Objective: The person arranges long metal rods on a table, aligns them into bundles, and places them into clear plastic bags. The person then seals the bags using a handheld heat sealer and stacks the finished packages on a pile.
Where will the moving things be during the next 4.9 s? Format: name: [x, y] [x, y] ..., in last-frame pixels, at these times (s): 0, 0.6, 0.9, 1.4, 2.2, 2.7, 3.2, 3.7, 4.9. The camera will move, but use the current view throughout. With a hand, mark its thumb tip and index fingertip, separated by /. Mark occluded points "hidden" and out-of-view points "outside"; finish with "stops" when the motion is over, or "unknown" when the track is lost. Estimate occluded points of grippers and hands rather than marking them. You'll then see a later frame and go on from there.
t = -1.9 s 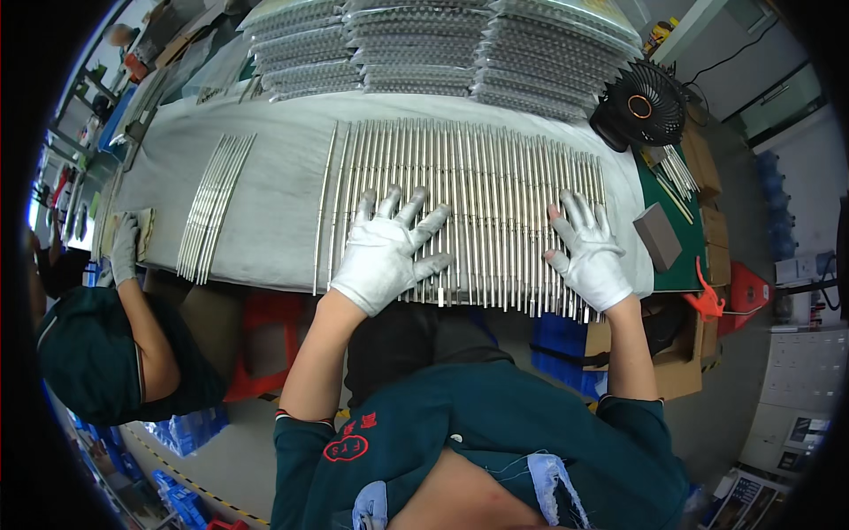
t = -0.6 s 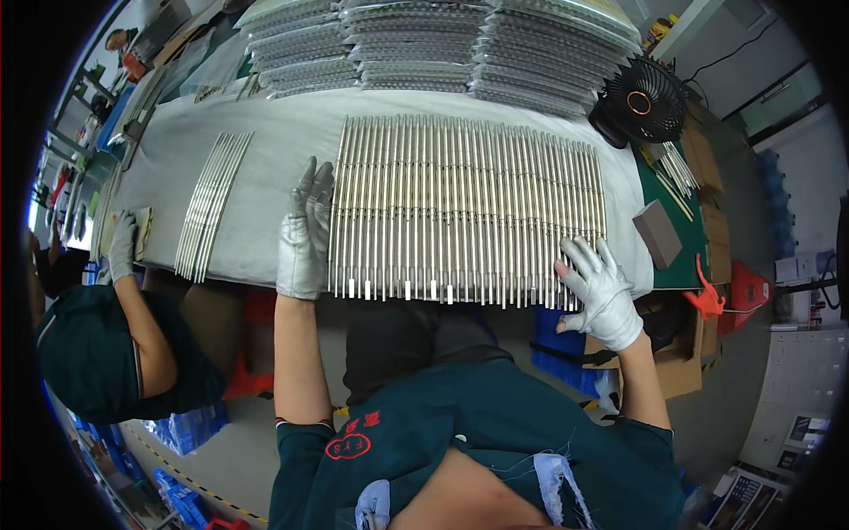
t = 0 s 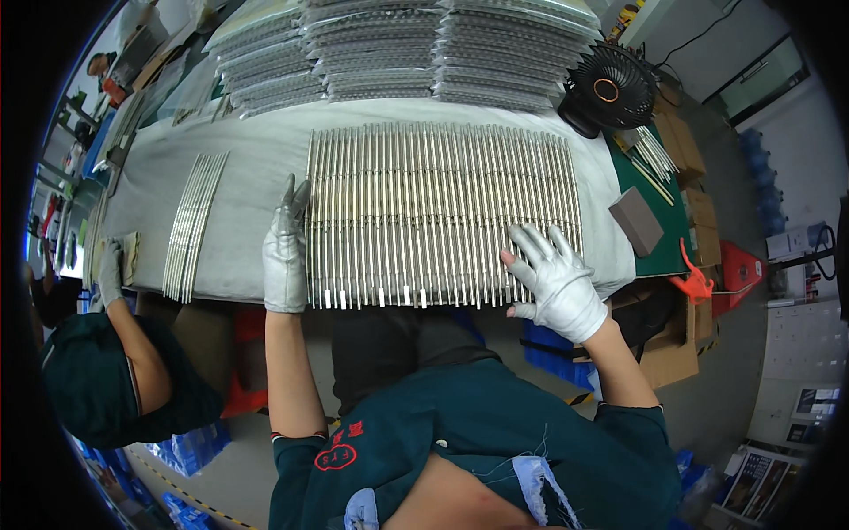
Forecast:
row of metal rods: [444, 212] [470, 221] [516, 223] [518, 225] [495, 225] [477, 227] [447, 229] [418, 235] [345, 244]
right hand: [510, 320]/[506, 252] [600, 297]/[623, 236] [578, 305]/[594, 245] [566, 301]/[576, 242] [540, 301]/[545, 244] [519, 300]/[514, 244] [509, 298]/[499, 244] [481, 305]/[465, 253] [435, 286]/[414, 244]

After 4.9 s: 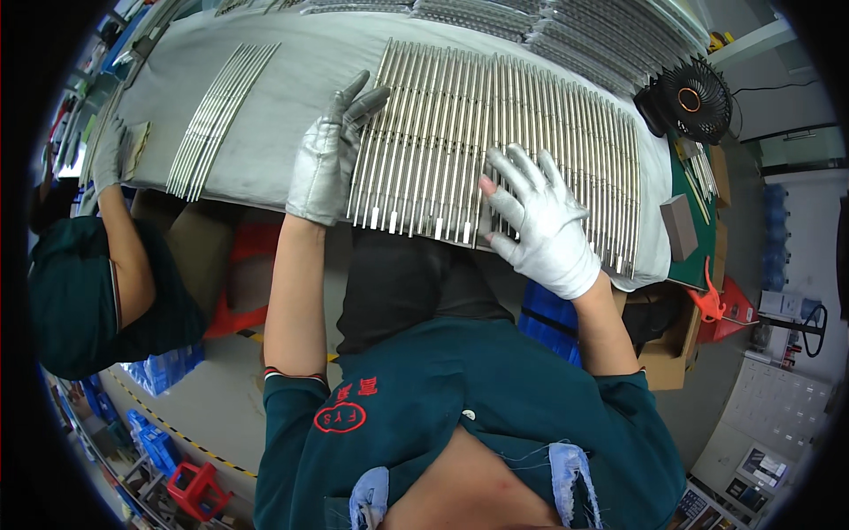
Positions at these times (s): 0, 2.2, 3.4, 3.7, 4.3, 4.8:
row of metal rods: [497, 146] [500, 143] [526, 136] stops
small bundle of metal rods: [378, 135] [372, 140] [373, 142] outside [330, 33] [385, 120]
left hand: [332, 96]/[364, 79] [341, 99]/[377, 78] [340, 127]/[407, 191] [254, 84]/[281, 71] [357, 40]/outside [394, 132]/[418, 85]
right hand: [492, 232]/[484, 182] [408, 222]/[396, 165] [376, 139]/[333, 114] outside [330, 86]/[292, 52] [403, 79]/[361, 138]

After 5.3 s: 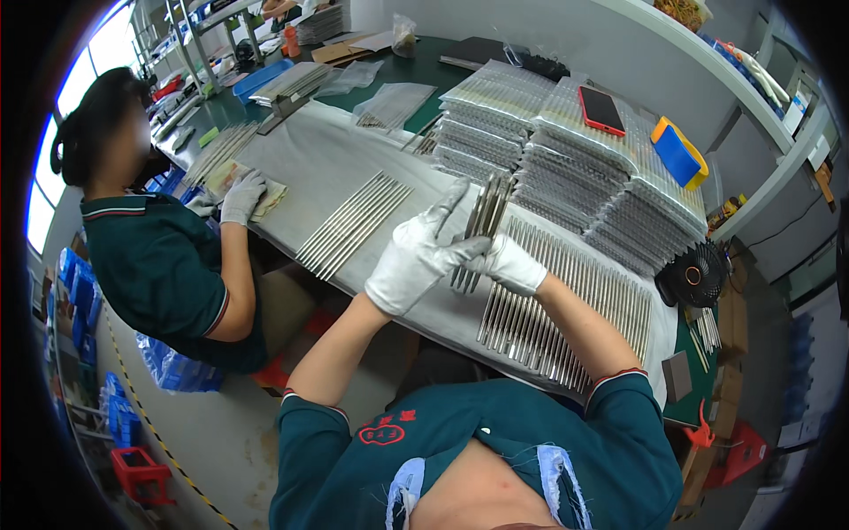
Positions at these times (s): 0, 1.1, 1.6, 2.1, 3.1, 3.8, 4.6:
row of metal rods: [564, 311] [564, 311] [564, 311] [564, 311] [564, 311] [568, 306] [543, 306]
small bundle of metal rods: [480, 235] [504, 215] [388, 190] [367, 137] hidden hidden hidden
left hand: [482, 255]/[469, 198] [478, 275]/[475, 281] [386, 226]/[394, 240] [374, 143]/[374, 155] [355, 104]/[363, 101] [565, 345]/[574, 300] [507, 293]/[508, 255]
right hand: [459, 257]/[453, 257] [490, 209]/[475, 220] [434, 253]/[432, 230] [443, 284]/[439, 258] [442, 288]/[437, 259] [580, 357]/[588, 321] [578, 344]/[585, 306]

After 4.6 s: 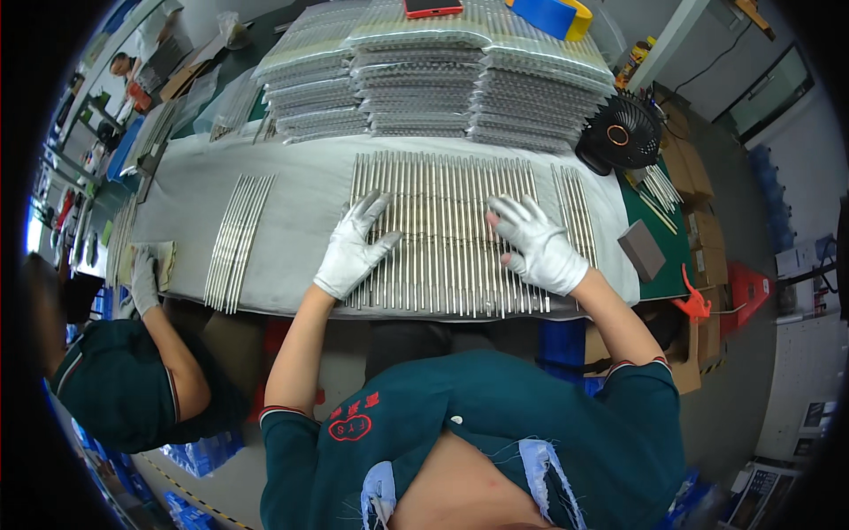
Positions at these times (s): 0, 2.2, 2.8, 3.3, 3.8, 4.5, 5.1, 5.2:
row of metal rods: [451, 232] [448, 236] [368, 285] [368, 285] [368, 285] [368, 285] [424, 236] [426, 232]
clear plastic bag: hidden hidden [370, 230] [423, 206] [401, 225] [290, 244] [287, 234] [278, 234]
left hand: [399, 238]/[385, 197] [391, 227]/[375, 196] [339, 337]/[331, 284] [374, 279]/[346, 274] [434, 305]/[409, 304] [216, 246]/[213, 219] [276, 300]/[235, 239] [309, 313]/[272, 241]

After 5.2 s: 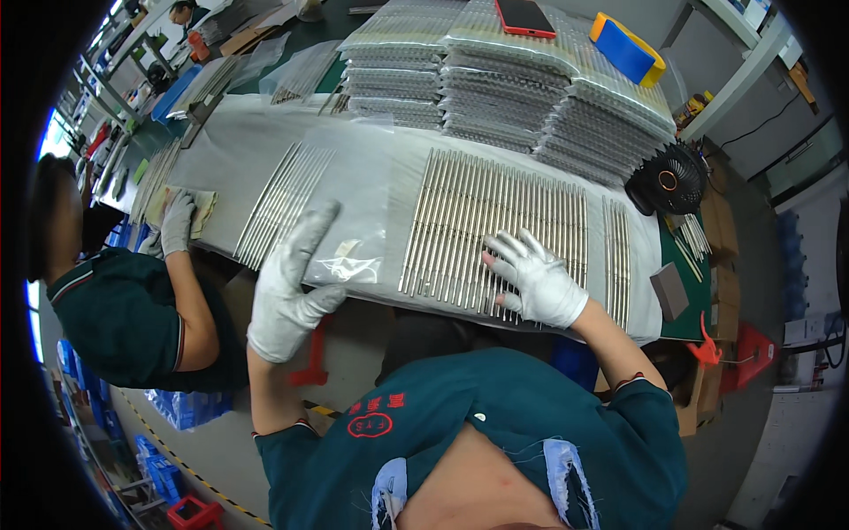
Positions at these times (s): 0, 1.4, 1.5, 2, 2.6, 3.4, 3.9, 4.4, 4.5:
row of metal rods: [497, 235] [556, 258] stops
thick bundle of metal rods: hidden [459, 270] [457, 271] [463, 270] [526, 170] [447, 144] [455, 188] [470, 247] [470, 248]
left hand: [370, 289]/[343, 210] [453, 198]/[462, 175] [420, 231]/[439, 199] [442, 295]/[483, 282] [538, 198]/[538, 159] [479, 142]/[465, 113] [488, 205]/[479, 169] [487, 273]/[489, 207] [488, 277]/[488, 210]
right hand: [496, 298]/[487, 254] [481, 217]/[487, 183] [514, 266]/[513, 212] [514, 311]/[498, 268] [548, 201]/[495, 124] [425, 206]/[419, 168] [421, 239]/[407, 198] [480, 237]/[470, 220] [496, 221]/[467, 239]

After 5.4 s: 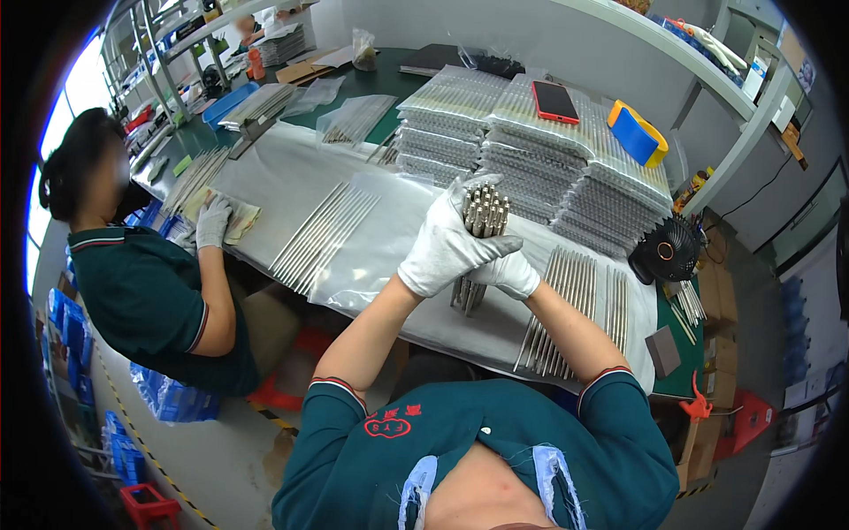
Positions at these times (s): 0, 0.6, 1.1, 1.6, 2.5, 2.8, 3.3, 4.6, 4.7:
thick bundle of metal rods: [478, 245] [492, 291] [491, 321] [473, 229] [506, 290] [502, 292] [503, 292] [483, 328] [481, 329]
clear plastic bag: [367, 248] [367, 248] [367, 248] [367, 248] [384, 243] [397, 234] [405, 243] [409, 230] [413, 237]
left hand: [514, 244]/[493, 183] [513, 312]/[513, 276] [506, 343]/[506, 298] [500, 232]/[478, 207] [359, 289]/[356, 277] [411, 267]/[391, 271] [415, 288]/[387, 284] [423, 260]/[422, 249] [452, 269]/[451, 256]
right hand: [454, 272]/[449, 222] [458, 305]/[450, 270] [467, 312]/[455, 287] [444, 270]/[451, 229] [502, 277]/[490, 278] [495, 280]/[487, 281] [496, 277]/[486, 279] [481, 356]/[482, 359] [478, 350]/[478, 354]

